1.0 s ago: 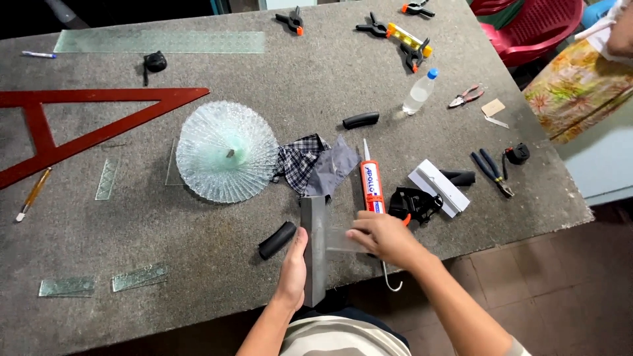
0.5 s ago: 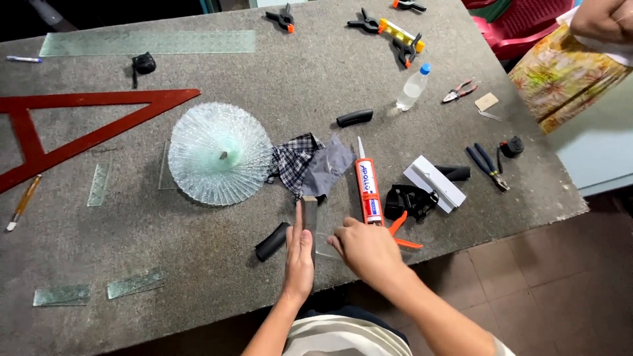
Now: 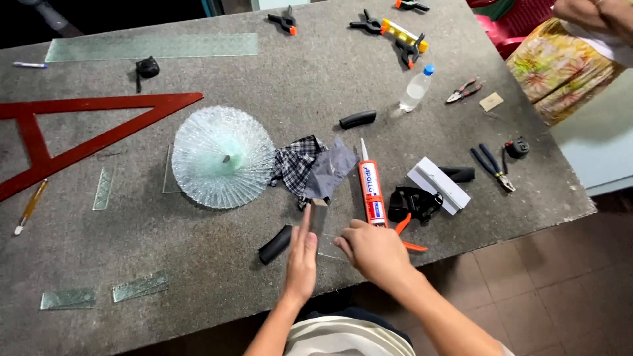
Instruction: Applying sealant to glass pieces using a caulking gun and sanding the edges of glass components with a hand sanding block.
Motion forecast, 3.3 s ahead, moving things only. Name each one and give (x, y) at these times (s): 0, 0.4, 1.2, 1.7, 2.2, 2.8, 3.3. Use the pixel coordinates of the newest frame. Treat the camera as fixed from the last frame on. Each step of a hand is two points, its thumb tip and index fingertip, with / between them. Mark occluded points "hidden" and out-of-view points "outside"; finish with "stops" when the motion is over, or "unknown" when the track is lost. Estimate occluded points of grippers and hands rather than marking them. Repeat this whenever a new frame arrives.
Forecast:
gray sanding block: (315, 237) (302, 250) (308, 249) (303, 246) (298, 245) (288, 260) (244, 284)
small clear glass strip: (336, 249) (337, 236) (331, 246) (321, 249) (336, 240) (311, 252) (324, 249)
left hand: (310, 233)/(306, 208) (291, 233)/(288, 230) (296, 236)/(295, 230) (295, 232)/(291, 212) (283, 233)/(284, 221) (269, 245)/(273, 242) (222, 271)/(233, 270)
right hand: (334, 239)/(350, 247) (334, 243)/(328, 232) (328, 229)/(333, 244) (322, 240)/(333, 254) (335, 220)/(326, 226) (303, 229)/(309, 247) (326, 234)/(336, 245)

